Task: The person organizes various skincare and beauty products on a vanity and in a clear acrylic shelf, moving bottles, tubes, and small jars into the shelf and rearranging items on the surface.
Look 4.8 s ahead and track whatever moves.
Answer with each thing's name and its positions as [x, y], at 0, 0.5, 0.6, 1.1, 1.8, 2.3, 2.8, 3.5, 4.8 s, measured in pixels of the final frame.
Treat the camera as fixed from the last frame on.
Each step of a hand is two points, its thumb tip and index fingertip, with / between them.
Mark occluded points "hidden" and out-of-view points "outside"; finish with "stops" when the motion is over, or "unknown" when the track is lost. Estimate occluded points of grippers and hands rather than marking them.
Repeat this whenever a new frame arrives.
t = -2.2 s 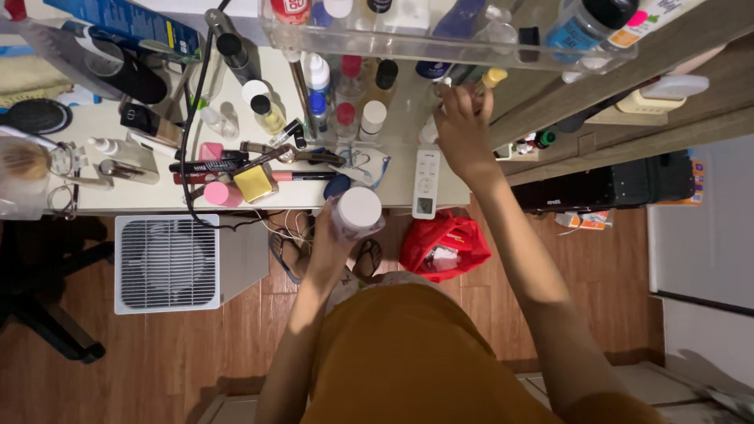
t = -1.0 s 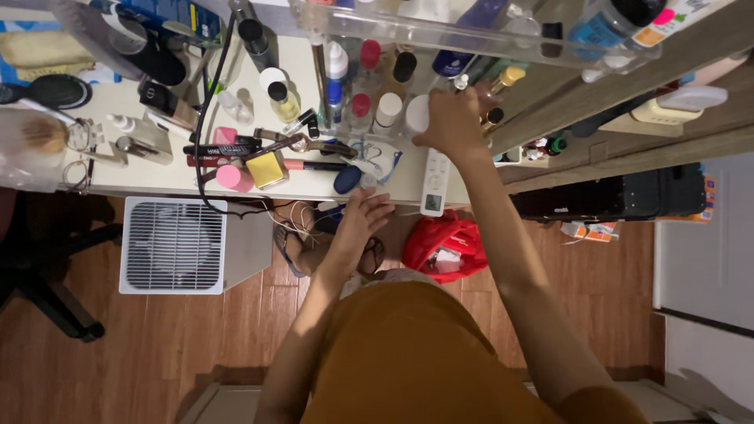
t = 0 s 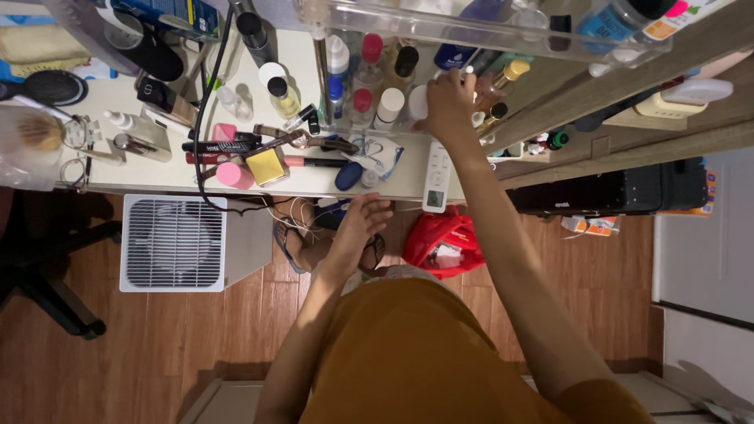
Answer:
clear jar with white lid: [418, 105] [428, 91] [428, 87] [428, 80] [424, 65] [422, 62] [425, 64] [429, 56] [425, 66]
square jar with gold lid: [266, 166] [266, 166] [266, 166] [266, 166] [266, 166] [266, 166] [266, 166] [271, 165] [296, 168]
left hand: [356, 197]/[379, 197] [355, 198]/[377, 197] [355, 198]/[377, 197] [354, 199]/[376, 198] [349, 200]/[373, 199] [325, 188]/[340, 180] [305, 181]/[296, 166] [280, 163]/[271, 155] [304, 183]/[282, 148]
right hand: [415, 132]/[433, 93] [417, 114]/[444, 81] [414, 106]/[446, 71] [430, 99]/[447, 66] [431, 77]/[440, 63] [424, 71]/[437, 66] [442, 62]/[439, 61] [430, 96]/[424, 63] [434, 71]/[424, 43]

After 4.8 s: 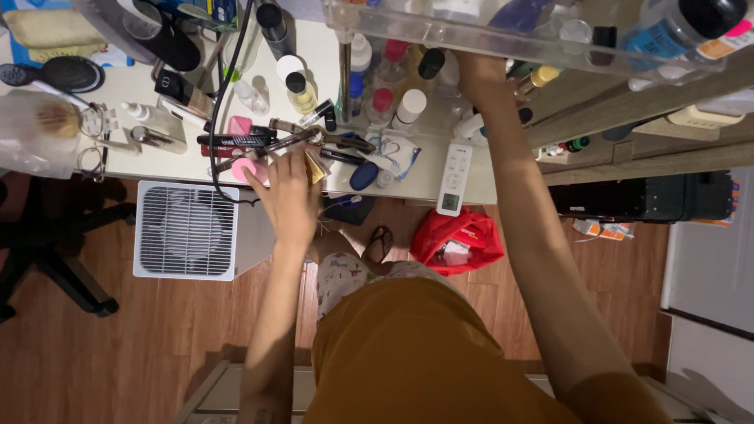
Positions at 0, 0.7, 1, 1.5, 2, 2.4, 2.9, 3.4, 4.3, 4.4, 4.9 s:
square jar with gold lid: [313, 167] [365, 181] [363, 181] [373, 181] [401, 181] [432, 162] [447, 153] [481, 63] [461, 54] stops
left hand: [319, 182]/[300, 146] [378, 189]/[351, 154] [377, 192]/[351, 155] [386, 192]/[359, 150] [418, 194]/[359, 129] [440, 192]/[395, 124] [433, 184]/[390, 128] [421, 189]/[398, 143] [397, 179]/[382, 142] [397, 179]/[381, 141] [393, 177]/[376, 138]
right hand: [459, 70]/[450, 41] [445, 84]/[448, 40] [456, 79]/[453, 39] [468, 71]/[450, 41] [438, 134]/[440, 125] [444, 147]/[435, 143] [441, 178]/[435, 133] [474, 76]/[483, 49] [457, 60]/[452, 27] [459, 72]/[452, 33] [454, 74]/[448, 35]

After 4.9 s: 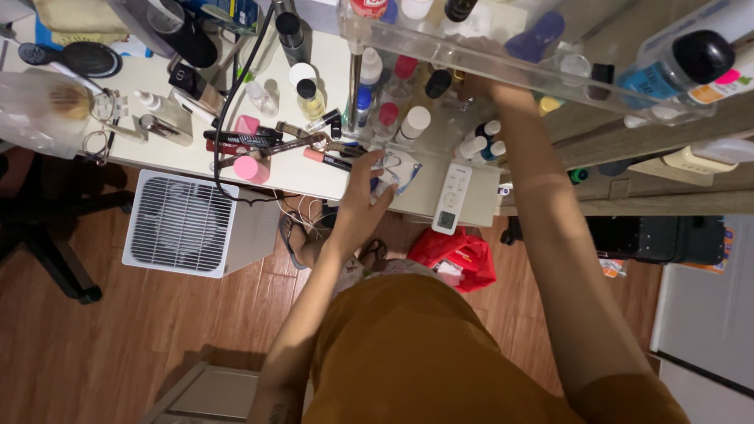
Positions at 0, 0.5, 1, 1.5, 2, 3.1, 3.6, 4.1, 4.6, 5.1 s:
blue-lidded Vaseline jar: [373, 184] [373, 184] [373, 184] [360, 186] [402, 194] outside outside outside [544, 9] [509, 21]
left hand: [394, 190]/[381, 152] [386, 193]/[370, 157] [361, 197]/[347, 167] [363, 199]/[349, 171] [397, 208]/[363, 156] [401, 189]/[382, 145] [392, 185]/[377, 148] [384, 186]/[371, 152] [395, 192]/[374, 149] [384, 196]/[368, 157]
right hand: [461, 97]/[458, 60] [459, 99]/[451, 53] [462, 92]/[467, 59] [454, 160]/[462, 146] [412, 212]/[407, 171] outside unknown

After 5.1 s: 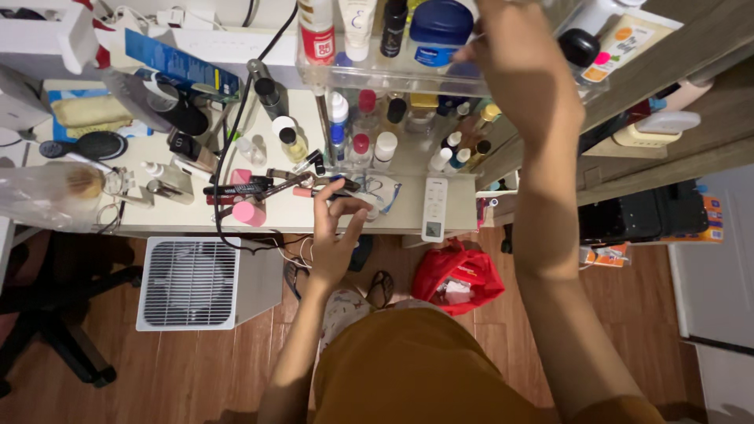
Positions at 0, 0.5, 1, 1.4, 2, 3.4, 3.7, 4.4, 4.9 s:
pink bottle: [247, 213] [247, 213] [247, 213] [235, 213] [288, 217] [549, 8] [568, 14] stops
left hand: [363, 214]/[343, 182] [326, 249]/[322, 224] [243, 240]/[248, 224] [204, 217]/[210, 204] [246, 197]/[259, 193] [331, 215]/[340, 206] [327, 209]/[336, 200] stops
right hand: [469, 41]/outside [424, 182]/[418, 167] [295, 226]/[280, 208] [238, 226]/[233, 203] [300, 230]/[306, 199] outside [585, 2]/outside unknown

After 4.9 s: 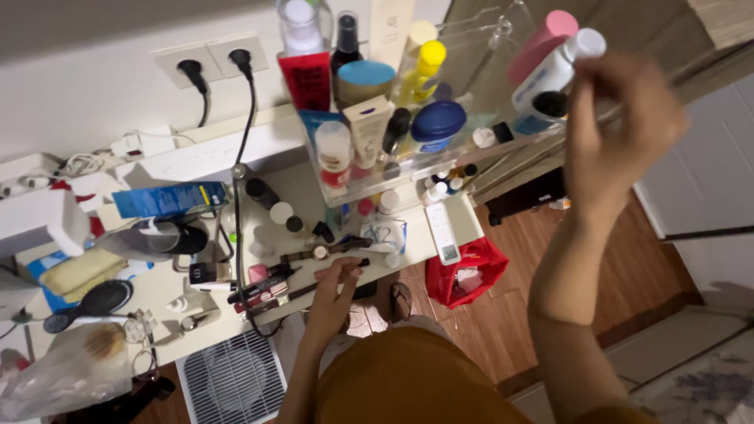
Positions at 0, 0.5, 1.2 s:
left hand: [355, 275]/[357, 263] [312, 290]/[316, 280] [219, 333]/[215, 320]
right hand: [586, 75]/[577, 69] [368, 268]/[360, 262] [289, 284]/[285, 277]

